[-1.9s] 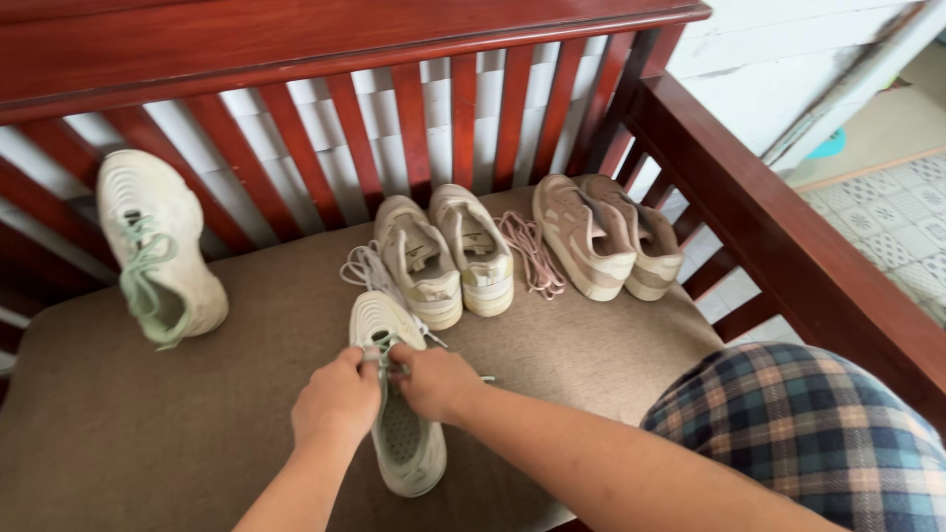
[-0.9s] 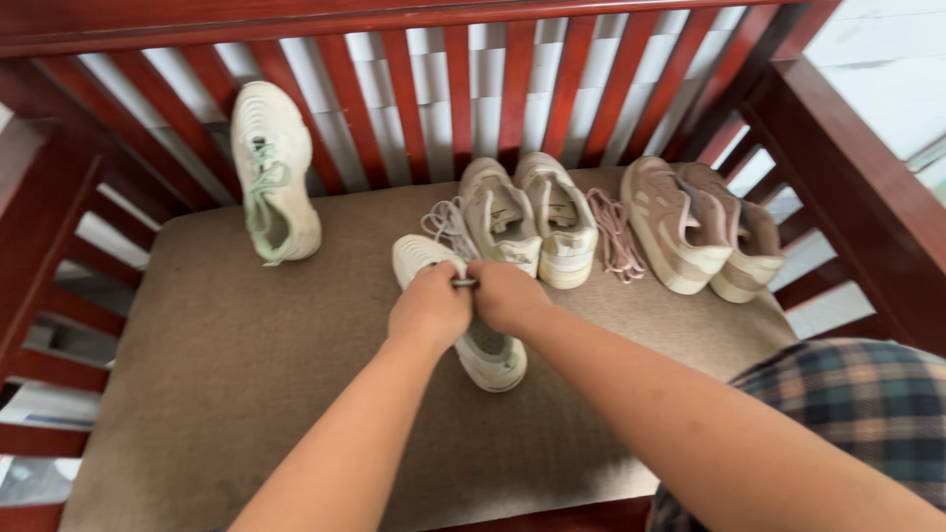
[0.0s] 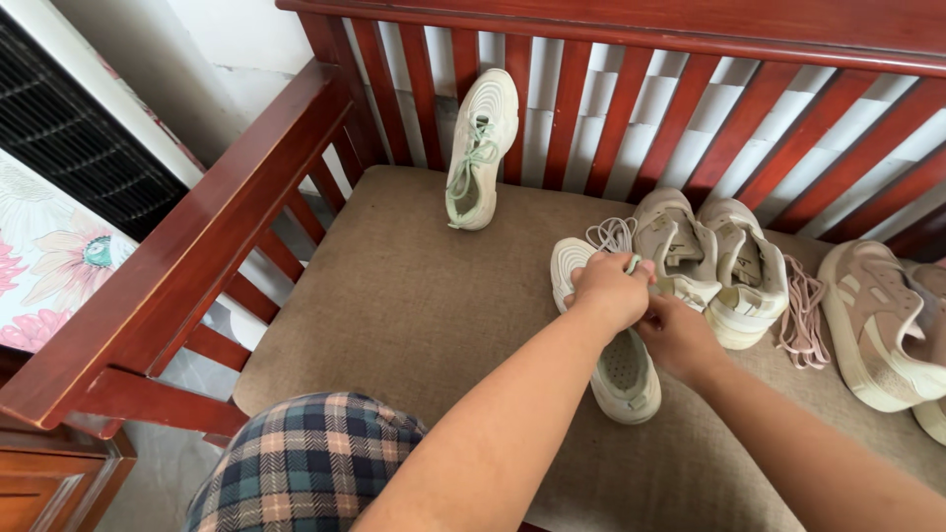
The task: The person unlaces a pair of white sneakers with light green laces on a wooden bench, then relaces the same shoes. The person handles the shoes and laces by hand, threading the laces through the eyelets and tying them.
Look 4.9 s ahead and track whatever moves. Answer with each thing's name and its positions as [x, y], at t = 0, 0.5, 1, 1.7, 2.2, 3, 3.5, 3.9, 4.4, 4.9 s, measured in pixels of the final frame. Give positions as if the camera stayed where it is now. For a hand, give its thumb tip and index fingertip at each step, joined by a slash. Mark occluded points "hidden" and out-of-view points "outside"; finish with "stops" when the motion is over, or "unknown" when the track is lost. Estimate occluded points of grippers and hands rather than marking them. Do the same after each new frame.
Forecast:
light green shoelace: [633, 273] [633, 278] [630, 290] [607, 302] [614, 310] [622, 305] [626, 309] [631, 311] [632, 308] [612, 295]
left hand: [645, 267]/[640, 274] [640, 231]/[638, 245] [620, 292]/[615, 298] [606, 350]/[588, 312] [583, 331]/[567, 303] [584, 318]/[583, 304] [582, 320]/[578, 303] [583, 318]/[577, 302] [595, 316]/[588, 306] [591, 299]/[591, 307]
right hand: [634, 321]/[631, 311] [630, 302]/[630, 301] [626, 247]/[621, 274] [632, 329]/[617, 302] [643, 333]/[634, 318] [669, 282]/[668, 322] [721, 280]/[699, 337] [747, 294]/[729, 354] [682, 312]/[682, 290] [617, 316]/[618, 310]

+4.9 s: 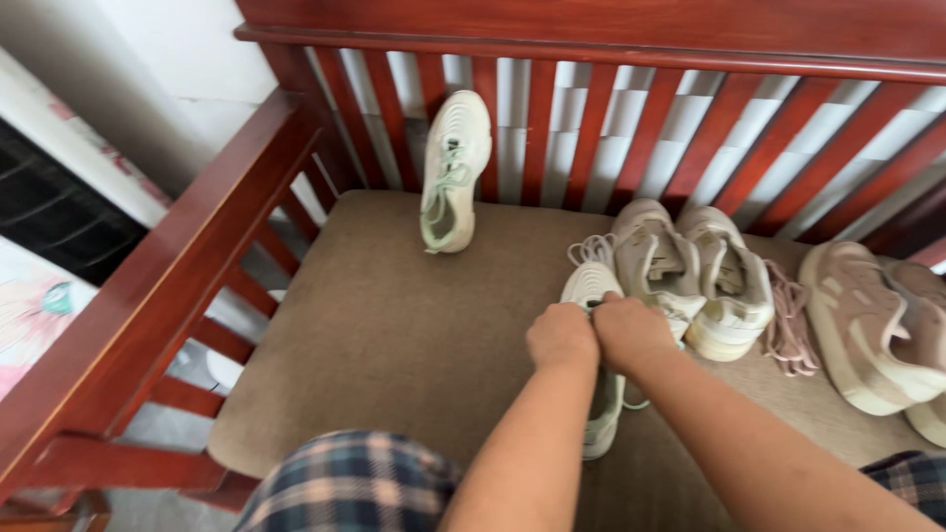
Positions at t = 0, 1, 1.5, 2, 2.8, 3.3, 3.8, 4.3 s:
white sneaker with green lining: [599, 362] [597, 355] [593, 357] [590, 355] [589, 353] [591, 353] [587, 345] [592, 355]
light green shoelace: [594, 310] [597, 316] [592, 309] [595, 315] [611, 347] [586, 320] [591, 310] [611, 334]
left hand: [574, 315]/[575, 323] [577, 321]/[574, 318] [578, 325]/[565, 321] [576, 329]/[570, 305] [593, 328]/[596, 321] [556, 299]/[554, 308] [602, 362]/[602, 315] [593, 323]/[597, 322]
right hand: [601, 332]/[602, 325] [629, 341]/[619, 323] [591, 331]/[590, 323] [614, 301]/[615, 293] [607, 374]/[610, 312] [620, 368]/[604, 323] [604, 364]/[603, 320] [608, 357]/[608, 323]

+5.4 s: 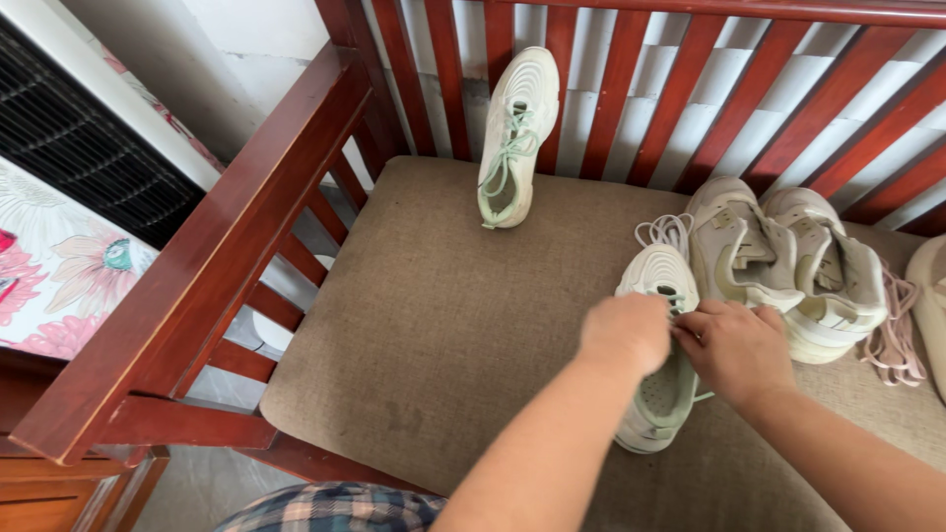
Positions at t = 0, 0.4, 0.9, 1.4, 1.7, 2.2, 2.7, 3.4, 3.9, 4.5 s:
white sneaker with green lining: [658, 350] [658, 348] [667, 351] [671, 358] [692, 367] [655, 360] [655, 352] [659, 353] stops
light green shoelace: [673, 309] [667, 304] [707, 334] [702, 332] [658, 326] [663, 319] [661, 317] [673, 311] stops
left hand: [655, 320]/[658, 319] [611, 280]/[609, 242] [693, 318]/[694, 322] [685, 339]/[684, 348] [647, 288]/[650, 299] [687, 366]/[654, 298] [639, 327]/[644, 292] [644, 331]/[627, 291] [640, 324]/[626, 294] [653, 325]/[632, 304]
right hand: [680, 337]/[681, 330] [681, 334]/[687, 328] [712, 341]/[708, 321] [721, 352]/[712, 339] [753, 360]/[737, 350] [689, 348]/[678, 326] [694, 351]/[675, 312] [680, 325]/[693, 323] [704, 336]/[706, 314] [708, 323]/[703, 302]

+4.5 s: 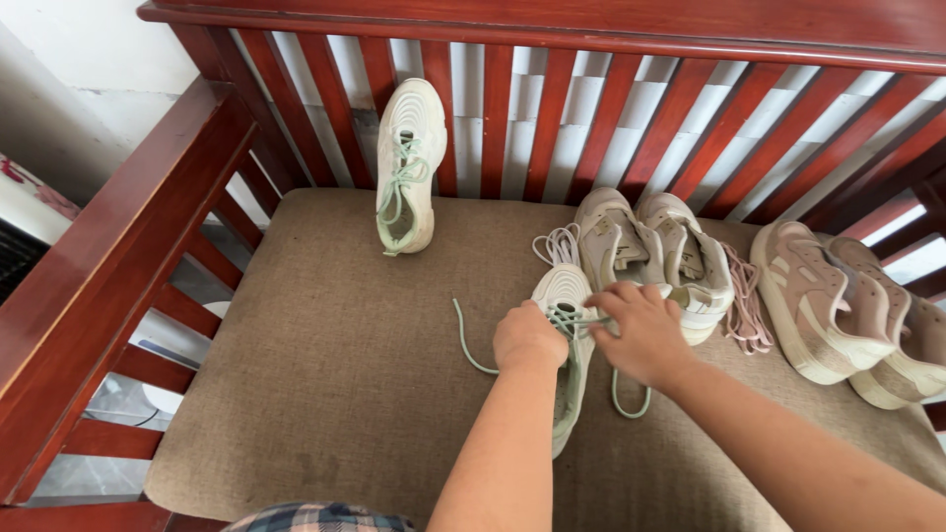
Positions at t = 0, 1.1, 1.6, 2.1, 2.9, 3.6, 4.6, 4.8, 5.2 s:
white sneaker with green lining: [566, 359] [568, 338] [563, 338] [564, 345] [573, 345] [562, 340] [566, 340] [579, 352] [566, 349]
light green shoelace: [573, 322] [590, 322] [568, 315] [598, 330] [586, 328] [618, 399] [624, 389] [584, 319] [586, 315]
left hand: [553, 338]/[534, 320] [568, 330]/[541, 329] [551, 333]/[545, 329] [556, 329]/[546, 326] [554, 330]/[544, 318] [548, 316]/[545, 313] [554, 322]/[556, 310] [562, 316]/[563, 312] [572, 321]/[579, 315]
right hand: [598, 330]/[592, 310] [622, 305]/[624, 289] [590, 317]/[585, 313] [639, 302]/[632, 287] [619, 327]/[607, 315] [572, 332]/[560, 318] [577, 320]/[574, 311] [574, 319]/[582, 317] [593, 317]/[593, 318]

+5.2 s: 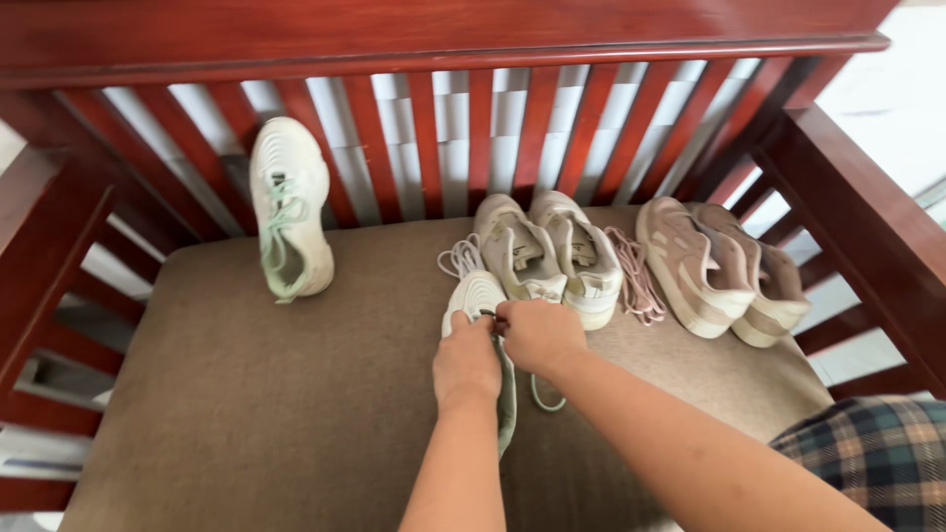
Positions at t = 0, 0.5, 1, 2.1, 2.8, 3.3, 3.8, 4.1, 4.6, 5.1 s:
white sneaker with green lining: [483, 362] [490, 360] [486, 365] [483, 357] [499, 372] [503, 375] stops
light green shoelace: [495, 325] [489, 326] [461, 331] [502, 326] [498, 327] [496, 329] [539, 333] [539, 337] [503, 335] [521, 338]
left hand: [483, 333]/[490, 326] [476, 335]/[476, 309] [454, 334]/[452, 336] [485, 330]/[484, 325] [475, 312]/[470, 326] [457, 311]/[469, 321] [528, 337]/[533, 326] [525, 347]/[523, 335] [455, 318]/[444, 293] [507, 340]/[514, 337]
right hand: [502, 326]/[503, 326] [511, 323]/[508, 321] [466, 329]/[474, 322] [510, 342]/[500, 307] [516, 342]/[514, 328] [532, 339]/[497, 317] [537, 348]/[532, 318] [538, 353]/[538, 330] stops

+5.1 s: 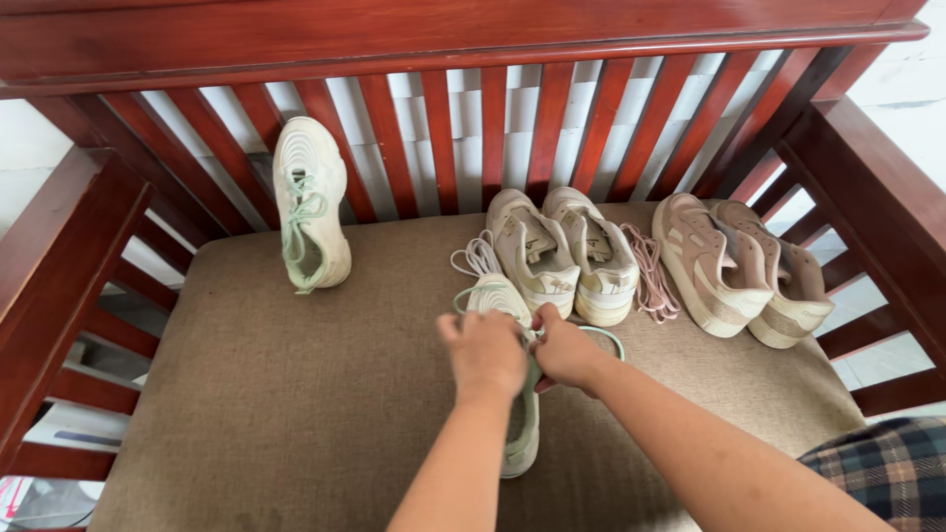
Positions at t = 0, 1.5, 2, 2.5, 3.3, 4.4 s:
light green shoelace: [520, 334] [511, 338] [483, 317] [474, 336] [483, 338] [501, 335]
left hand: [506, 335]/[514, 332] [505, 343]/[508, 343] [458, 216]/[470, 239] [497, 378]/[473, 351] [460, 349]/[456, 348] [473, 355]/[469, 349]
right hand: [534, 346]/[534, 329] [520, 341]/[524, 339] [542, 330]/[540, 309] [511, 350]/[491, 325] [492, 337]/[503, 340] [537, 316]/[533, 308]

